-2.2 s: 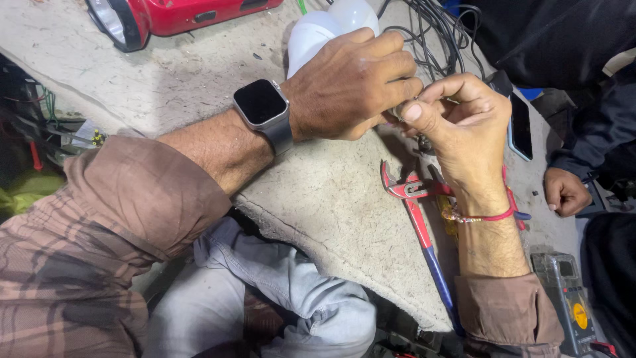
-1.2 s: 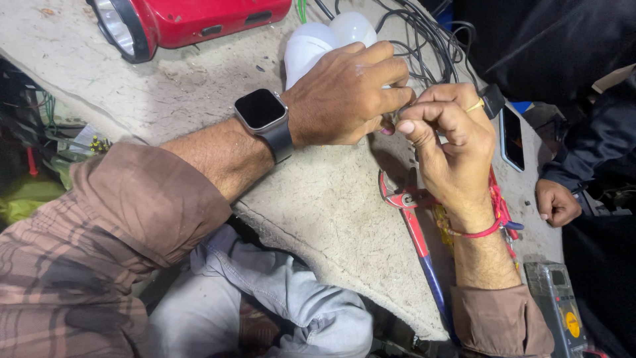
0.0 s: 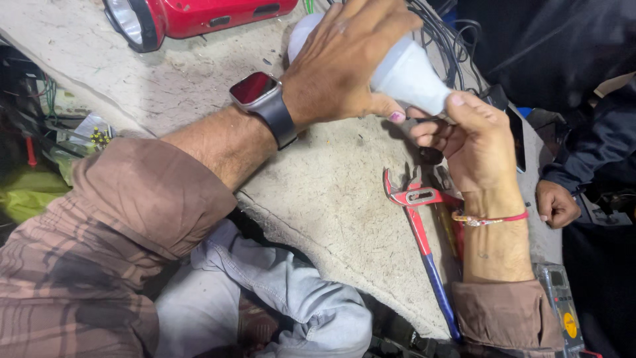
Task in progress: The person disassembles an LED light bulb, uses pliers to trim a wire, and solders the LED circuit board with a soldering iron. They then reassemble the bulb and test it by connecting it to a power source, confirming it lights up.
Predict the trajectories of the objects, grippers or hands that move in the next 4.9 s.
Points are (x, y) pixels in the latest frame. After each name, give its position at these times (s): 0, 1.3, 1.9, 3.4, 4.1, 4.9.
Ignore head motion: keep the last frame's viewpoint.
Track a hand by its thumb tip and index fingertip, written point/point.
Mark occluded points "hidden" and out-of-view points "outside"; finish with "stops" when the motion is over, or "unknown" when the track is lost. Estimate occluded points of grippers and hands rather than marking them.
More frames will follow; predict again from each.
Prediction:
white LED bulb: (409, 76) (456, 118) (433, 121) (418, 112) (421, 119) (427, 121)
left hand: (399, 121)/(413, 19) (498, 62)/(455, 88) (456, 67)/(435, 84) (450, 76)/(440, 81) (466, 27)/(457, 27) (449, 33)/(444, 39)
right hand: (456, 93)/(431, 95) (412, 110)/(460, 78) (407, 132)/(437, 98) (376, 144)/(378, 119) (386, 134)/(414, 101) (371, 144)/(418, 97)

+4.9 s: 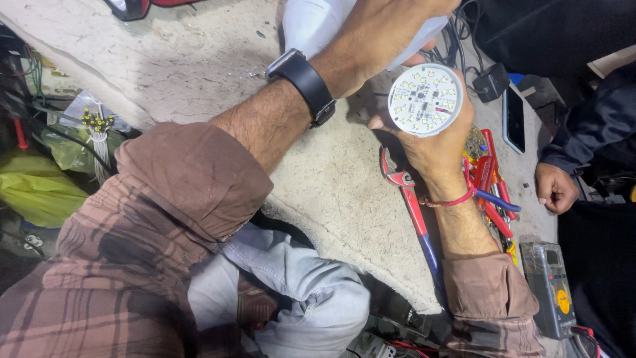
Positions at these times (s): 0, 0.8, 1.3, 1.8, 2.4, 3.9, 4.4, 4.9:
white LED bulb: (425, 100) (425, 88) (415, 90) (421, 95) (421, 91) (450, 63) (425, 56) hidden
white LED bulb body with circuit board: (367, 29) (367, 29) (367, 29) (367, 29) (367, 29) (367, 29) (392, 26) (440, 91)
left hand: (451, 5)/(445, 13) (447, 16)/(451, 24) (439, 26)/(444, 31) (444, 46)/(451, 46) (444, 40)/(440, 53) unknown
right hand: (368, 125)/(417, 76) (369, 115)/(415, 72) (365, 112)/(413, 75) (369, 113)/(417, 75) (376, 107)/(433, 77) (429, 84)/(471, 59) (418, 88)/(451, 59) (394, 124)/(425, 39)

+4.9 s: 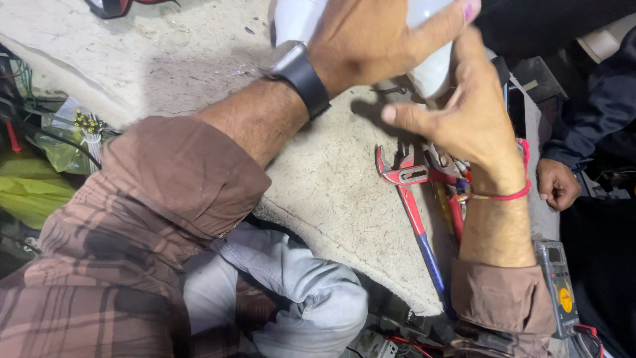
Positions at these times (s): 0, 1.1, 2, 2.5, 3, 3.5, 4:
white LED bulb body with circuit board: (431, 66) (430, 87) (475, 72) (475, 69) (467, 69) (455, 69) (418, 93)
frosted plastic bulb dome: (429, 14) hidden hidden (420, 34) (420, 34) (420, 34) hidden
left hand: (462, 23)/(439, 9) (419, 19)/(404, 16) (459, 100)/(464, 84) (449, 78)/(458, 62) (450, 65)/(454, 48) (449, 72)/(448, 53) (430, 71)/(425, 63)
right hand: (390, 116)/(420, 27) (378, 124)/(426, 63) (431, 75)/(500, 66) (436, 75)/(504, 60) (433, 79)/(499, 62) (416, 81)/(485, 56) (415, 99)/(464, 47)

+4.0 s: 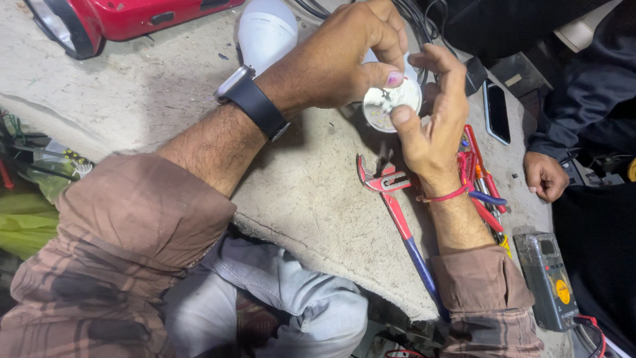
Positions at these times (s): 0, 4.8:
white LED bulb body with circuit board: (392, 102) (369, 172)
left hand: (399, 81)/(394, 74) (393, 142)/(385, 134)
right hand: (388, 109)/(430, 56) (408, 293)/(399, 294)

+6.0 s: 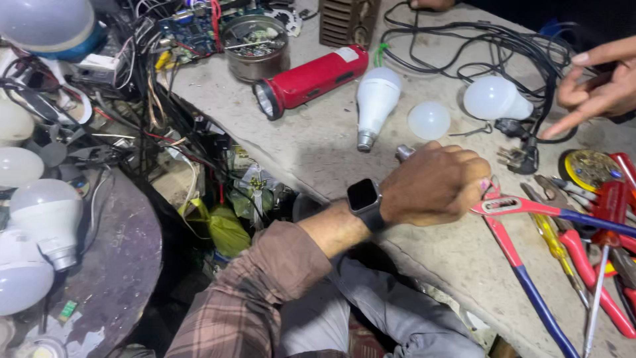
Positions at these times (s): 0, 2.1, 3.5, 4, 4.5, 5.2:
white LED bulb body with circuit board: (409, 155) (446, 176) (440, 187) (442, 189) hidden hidden
red and yellow wire cutters: hidden hidden (462, 193) (462, 191) (448, 200) (483, 209)
left hand: (479, 190)/(478, 182) (457, 139)/(461, 139) (459, 144)/(464, 141) (461, 147)/(460, 147) (462, 161)/(458, 154) (472, 168)/(467, 162)

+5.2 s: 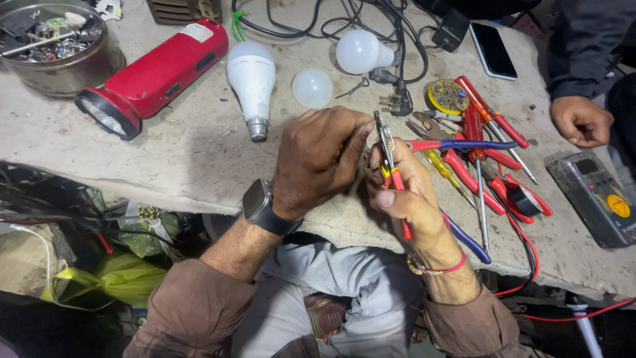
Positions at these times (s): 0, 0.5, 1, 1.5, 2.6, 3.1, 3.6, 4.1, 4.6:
red and yellow wire cutters: (390, 164) (436, 162) (392, 162) (382, 161) (456, 157) (486, 188) stops
round yellow solder flux tin: (447, 96) (447, 96) (447, 96) (447, 96) (447, 96) (446, 94) (484, 59) (403, 152) (396, 153)
left hand: (369, 129)/(364, 125) (377, 120)/(376, 114) (375, 121)/(376, 116) (370, 119)/(369, 115) (367, 120)/(365, 114) (375, 145)/(374, 141) (370, 142)/(369, 135) (376, 140)/(369, 134) (374, 137)/(363, 135)
right hand: (387, 196)/(374, 162) (406, 189)/(423, 140) (362, 189)/(389, 146) (359, 182)/(382, 151) (430, 177)/(469, 144) (440, 102)/(465, 83) (454, 76)/(489, 50) (379, 183)/(429, 103) (372, 188)/(415, 109)

